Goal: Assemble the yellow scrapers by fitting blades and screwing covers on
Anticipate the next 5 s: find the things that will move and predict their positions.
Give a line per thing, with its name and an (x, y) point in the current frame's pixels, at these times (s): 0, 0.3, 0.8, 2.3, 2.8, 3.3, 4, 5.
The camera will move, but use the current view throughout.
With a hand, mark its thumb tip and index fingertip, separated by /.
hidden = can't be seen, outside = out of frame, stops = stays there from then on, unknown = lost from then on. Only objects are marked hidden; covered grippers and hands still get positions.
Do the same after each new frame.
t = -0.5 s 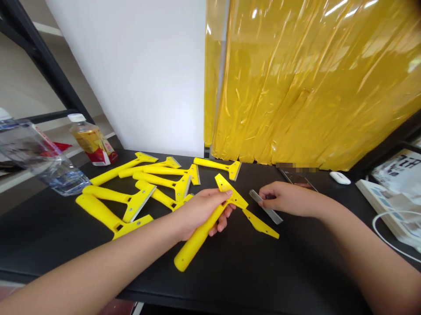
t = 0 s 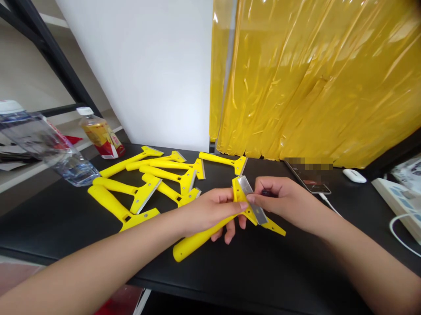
yellow scraper body: (214, 227) (213, 227) (209, 224) (211, 219) (211, 223) (212, 223) (213, 223) (232, 190)
metal scraper blade: (253, 199) (250, 199) (243, 197) (233, 182) (242, 189) (244, 190) stops
yellow cover plate: (271, 225) (271, 225) (271, 225) (249, 196) (241, 196) (240, 195) (241, 195) (241, 192)
small screwdriver: (266, 192) (264, 192) (262, 197) (265, 188) (257, 191) (257, 190) hidden hidden
left hand: (254, 205)/(248, 212) (254, 203)/(248, 212) (245, 187)/(238, 207) (238, 182)/(238, 207) (248, 196)/(239, 208) (245, 194)/(239, 205) (246, 196)/(240, 207) (234, 202)/(240, 179)
right hand: (246, 198)/(262, 205) (245, 197)/(257, 204) (242, 201)/(254, 207) (245, 196)/(253, 198) (238, 200)/(248, 200) (242, 200)/(249, 201) (242, 196)/(250, 201) (241, 195)/(246, 206)

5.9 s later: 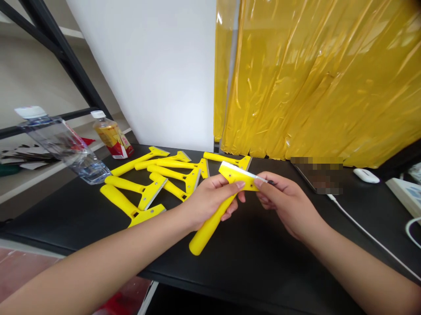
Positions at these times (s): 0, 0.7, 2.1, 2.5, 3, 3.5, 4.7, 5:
yellow scraper body: (219, 211) (217, 204) (218, 205) (217, 205) (208, 192) (207, 199) (210, 201) (209, 202)
metal scraper blade: (244, 172) (237, 166) (240, 167) (240, 168) (221, 153) (224, 160) (226, 163) (226, 164)
yellow cover plate: (239, 179) (234, 173) (238, 174) (237, 175) (220, 160) (222, 165) (225, 169) (224, 170)
small screwdriver: hidden (268, 182) (269, 197) (268, 198) (263, 181) (259, 180) (259, 179) (261, 177)
left hand: (247, 182)/(243, 191) (240, 175)/(236, 186) (241, 178)/(239, 188) (242, 178)/(239, 191) (222, 161)/(222, 177) (227, 165)/(224, 181) (228, 170)/(225, 185) (228, 171)/(224, 185)
right hand: (256, 179)/(256, 190) (254, 182)/(247, 183) (262, 177)/(264, 188) (264, 175)/(265, 190) (269, 164)/(261, 178) (267, 166)/(262, 177) (268, 165)/(261, 176) (271, 164)/(264, 174)

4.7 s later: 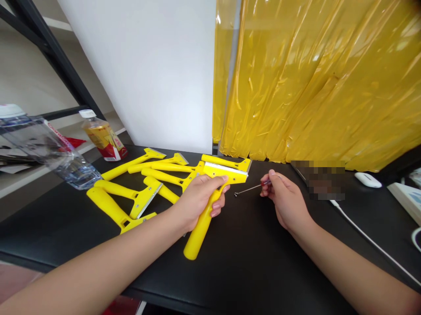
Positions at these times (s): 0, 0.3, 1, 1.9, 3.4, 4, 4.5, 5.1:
yellow scraper body: (209, 211) (208, 212) (209, 219) (210, 222) (210, 220) stops
metal scraper blade: (226, 169) (226, 170) (229, 178) stops
yellow cover plate: (224, 176) (224, 176) (227, 184) stops
small screwdriver: (261, 185) (263, 183) (269, 180) (268, 183) (267, 195) (260, 196) stops
left hand: (228, 176)/(224, 194) (228, 177)/(224, 193) (233, 188)/(227, 199) (233, 189)/(228, 195) (234, 189)/(226, 200) stops
right hand: (269, 171)/(262, 181) (273, 169)/(265, 179) (287, 168)/(274, 175) (282, 173)/(270, 179) (267, 194)/(265, 198) (264, 200)/(262, 203) (264, 202)/(261, 202) (262, 201)/(269, 195)

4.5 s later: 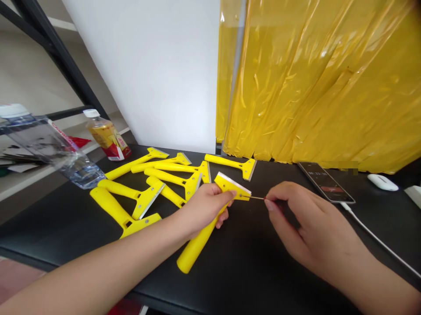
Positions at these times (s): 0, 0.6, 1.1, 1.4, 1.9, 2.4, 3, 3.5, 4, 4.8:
yellow scraper body: (211, 223) (211, 222) (210, 221) (210, 221) (210, 218) (208, 217) (209, 217) (209, 218) (209, 207) (225, 221)
metal scraper blade: (235, 182) (234, 181) (234, 180) (234, 181) (231, 178) (229, 176) (231, 178) (232, 179) (226, 167) (266, 188)
yellow cover plate: (232, 188) (231, 187) (231, 186) (231, 187) (228, 184) (226, 183) (228, 184) (229, 185) (224, 172) (260, 197)
small screwdriver: (270, 200) (270, 198) (272, 202) (269, 200) (270, 199) (267, 194) (267, 197) (268, 198) (298, 210) hidden
small metal screw: (240, 195) (240, 194) (241, 192) (240, 193) (239, 190) (236, 189) (237, 190) (237, 191) (233, 176) (271, 209)
left hand: (238, 192)/(229, 203) (238, 192)/(229, 204) (236, 189)/(228, 203) (237, 189)/(227, 202) (235, 186)/(226, 199) (234, 186)/(224, 198) (234, 187)/(224, 198) (235, 188)/(223, 201) (224, 171)/(225, 182) (249, 196)/(253, 215)
right hand: (271, 205)/(269, 206) (270, 204)/(277, 197) (270, 206)/(278, 208) (272, 205)/(281, 208) (270, 203)/(279, 201) (269, 201)/(277, 195) (268, 204)/(275, 203) (266, 203)/(277, 208) (277, 203)/(263, 187) unknown

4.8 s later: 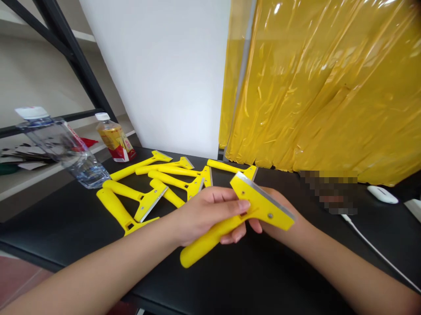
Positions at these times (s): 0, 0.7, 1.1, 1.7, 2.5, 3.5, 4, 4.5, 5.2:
yellow scraper body: (227, 226) (228, 222) (225, 219) (224, 213) (218, 201) (211, 198) (209, 199) (209, 202) (216, 217)
metal scraper blade: (266, 195) (262, 201) (257, 194) (246, 181) (240, 172) (233, 169) (230, 168) (232, 170) (246, 191)
yellow cover plate: (261, 204) (257, 207) (252, 200) (249, 194) (238, 178) (230, 175) (228, 173) (229, 176) (242, 196)
small screwdriver: hidden (263, 187) (263, 185) (263, 183) (270, 177) (258, 188) (261, 187) (260, 187) (268, 193)
small metal screw: (270, 215) (264, 219) (260, 211) (257, 202) (247, 185) (237, 179) (236, 177) (236, 180) (248, 204)
small metal screw: (240, 202) (240, 202) (240, 202) (240, 202) (240, 202) (240, 202) (240, 202) (240, 202) (237, 190)
left hand: (251, 202)/(254, 221) (254, 208)/(254, 227) (250, 203)/(249, 219) (243, 191)/(240, 188) (233, 179)/(229, 181) (223, 169)/(222, 178) (223, 170)/(220, 178) (225, 173)/(220, 179) (240, 191)/(232, 197)

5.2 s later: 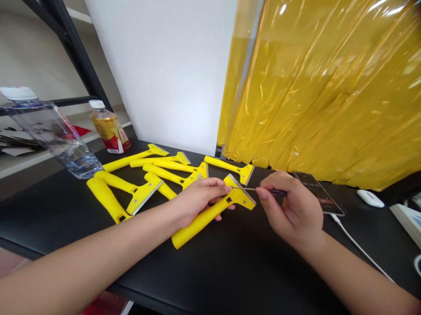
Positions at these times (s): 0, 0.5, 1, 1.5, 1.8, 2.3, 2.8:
small screwdriver: (264, 191) (263, 191) (252, 189) (254, 185) (254, 188) (252, 186) (250, 189)

